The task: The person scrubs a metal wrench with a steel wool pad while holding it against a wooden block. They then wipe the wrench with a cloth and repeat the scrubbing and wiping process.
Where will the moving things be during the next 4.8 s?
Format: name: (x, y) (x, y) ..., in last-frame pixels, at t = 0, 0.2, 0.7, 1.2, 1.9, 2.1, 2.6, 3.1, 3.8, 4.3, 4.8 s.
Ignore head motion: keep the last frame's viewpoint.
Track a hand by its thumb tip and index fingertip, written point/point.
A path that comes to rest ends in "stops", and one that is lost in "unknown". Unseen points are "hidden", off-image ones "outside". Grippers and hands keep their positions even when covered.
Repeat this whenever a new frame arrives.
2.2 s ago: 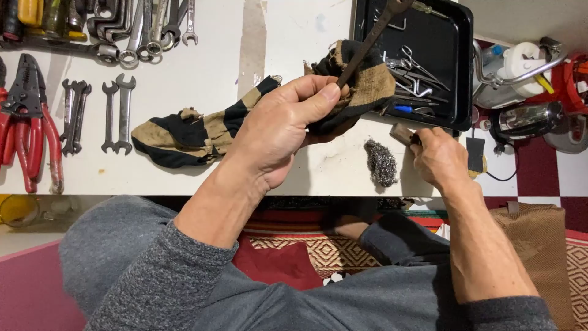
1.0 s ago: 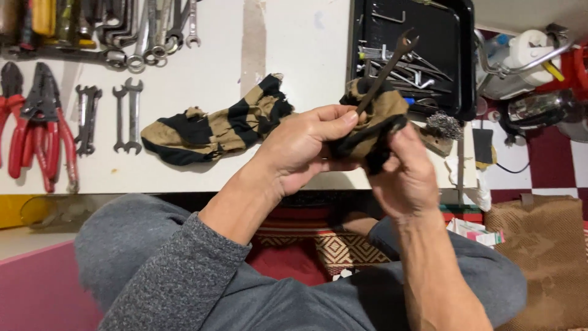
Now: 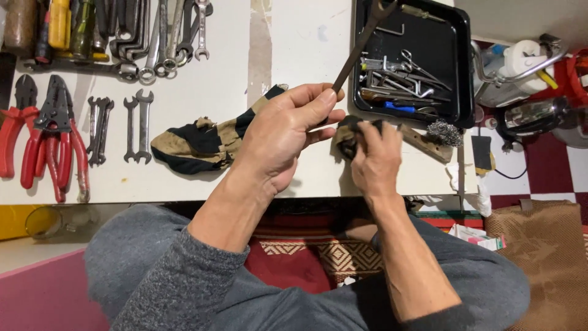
open-ended metal wrench: (354, 57) (355, 57) (356, 62) (358, 61) (322, 110) (304, 119) (246, 41) (255, 44) (277, 67) (334, 116) (341, 142)
crumpled black and tan rag: (352, 138) (318, 168) (381, 142) (388, 137) (332, 163) (330, 151) (274, 136) (326, 139) (395, 137) (428, 161) (434, 165)
long black and tan striped sock: (219, 140) (219, 140) (219, 140) (219, 140) (219, 140) (234, 134) (263, 92) (265, 94) (268, 109) (234, 120) (234, 120)
left hand: (328, 97)/(341, 94) (331, 96)/(341, 91) (333, 100)/(341, 95) (337, 98)/(344, 94) (307, 124)/(305, 123) (296, 132)/(295, 131) (241, 68)/(247, 67) (250, 70)/(254, 69) (270, 88)/(271, 89) (320, 127)/(319, 126) (331, 152)/(329, 152)
right hand: (361, 139)/(358, 124) (323, 172)/(321, 147) (373, 145)/(373, 129) (378, 144)/(384, 125) (333, 166)/(332, 153) (321, 157)/(321, 145) (267, 145)/(264, 136) (331, 148)/(327, 132) (375, 141)/(377, 128) (402, 161)/(403, 150) (426, 162)/(433, 151)

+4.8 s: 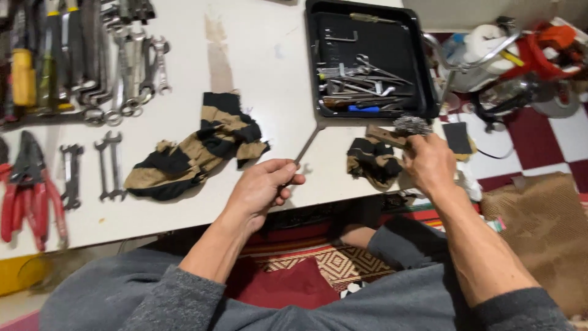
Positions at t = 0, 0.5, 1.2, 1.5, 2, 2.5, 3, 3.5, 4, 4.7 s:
open-ended metal wrench: (303, 153) (306, 156) (301, 160) (300, 169) (302, 175) stops
wooden block with two holes: (393, 139) (397, 142) (322, 159) (310, 160) stops
steel wool pad: (412, 126) (412, 126) (412, 126) (412, 126) (402, 142) (315, 148) (315, 139) (304, 158) (297, 159) (306, 145)
left hand: (293, 164)/(295, 164) (295, 171)/(303, 170) (292, 173)/(297, 169) (292, 179)/(292, 177) (294, 187)/(299, 187) (297, 188)/(300, 193) (298, 189)/(303, 196) stops
right hand: (405, 155)/(409, 142) (405, 152)/(415, 146) (336, 160)/(330, 148) (351, 144)/(348, 135) (409, 150)/(420, 135) (321, 164)/(332, 155) (308, 148)/(325, 139) (306, 169)/(317, 157) (304, 169)/(311, 157) (312, 149)/(315, 148)

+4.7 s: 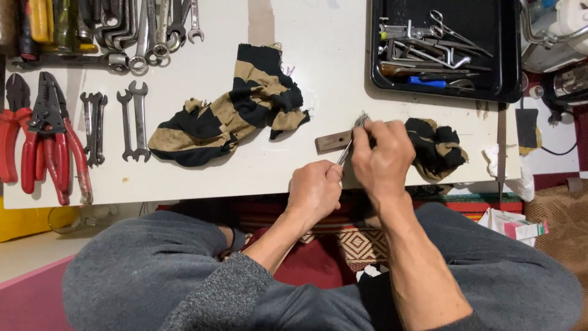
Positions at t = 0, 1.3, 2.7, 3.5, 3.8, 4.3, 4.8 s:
steel wool pad: (365, 127) (358, 133) (355, 132) (351, 134) (348, 140) (353, 130) (366, 119)
right hand: (359, 128)/(362, 127) (353, 140)/(354, 141) (357, 135)/(359, 142) (352, 139)/(355, 137) (347, 145)/(346, 147) (359, 130)/(357, 131) (368, 116)/(369, 114)

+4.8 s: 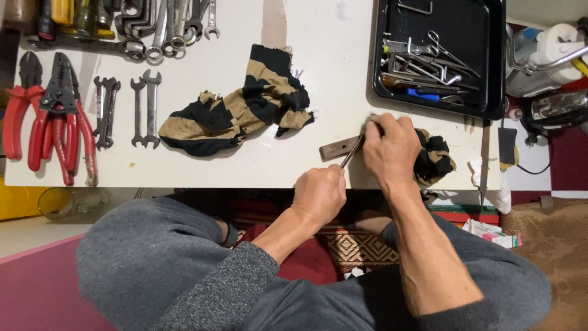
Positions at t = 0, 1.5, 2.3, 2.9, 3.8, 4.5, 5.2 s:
steel wool pad: (372, 124) (380, 147) (358, 158) (377, 132) (364, 130) (368, 130) (369, 127)
left hand: (339, 176)/(334, 183) (343, 167)/(350, 174) (339, 162)/(342, 169) stops
right hand: (372, 123)/(373, 121) (376, 152)/(381, 144) (358, 157)/(357, 156) (374, 134)/(376, 129) (366, 130)/(363, 127) (367, 129)/(365, 136) (370, 122)/(372, 121)

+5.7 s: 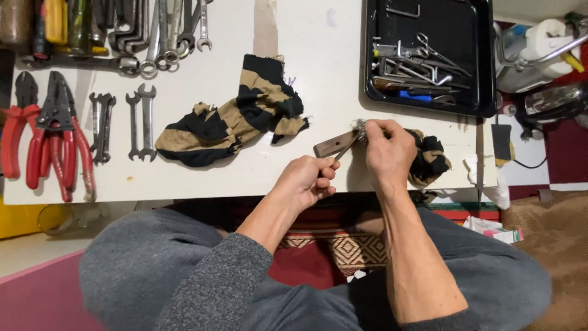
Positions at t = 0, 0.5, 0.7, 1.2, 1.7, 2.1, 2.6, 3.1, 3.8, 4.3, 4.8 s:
steel wool pad: (362, 130) (373, 125) (366, 129) (367, 125) (364, 129) (365, 127) (368, 125) (367, 127) (380, 106) (379, 121) (387, 146)
right hand: (370, 125)/(368, 122) (378, 119)/(381, 114) (368, 135)/(371, 128) (375, 120)/(375, 117) (372, 129)/(372, 125) (373, 125)/(373, 123) (376, 127)/(375, 124) (375, 123)/(377, 122) (382, 114)/(385, 103) (385, 122)/(390, 115) (391, 152)/(397, 141)

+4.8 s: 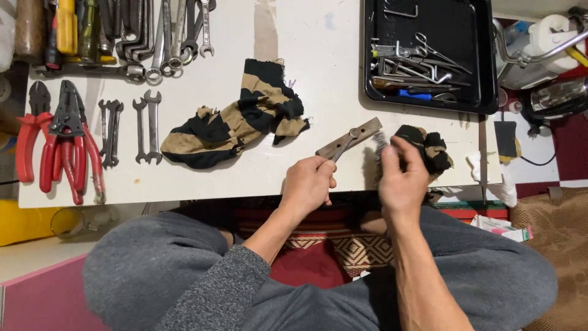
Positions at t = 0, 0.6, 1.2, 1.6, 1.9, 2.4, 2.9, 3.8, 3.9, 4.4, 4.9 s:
steel wool pad: (381, 144) (346, 138) (348, 140) (345, 141) (364, 127) (359, 142) (354, 148) (348, 140) (345, 146) (341, 154) (352, 145)
right hand: (386, 150)/(391, 139) (343, 144)/(346, 141) (346, 149)/(347, 147) (341, 151)/(343, 148) (361, 128)/(369, 116) (352, 143)/(356, 134) (347, 147)/(350, 140) (346, 135)/(347, 133) (342, 143)/(343, 140) (340, 155)/(340, 152) (345, 142)/(348, 144)

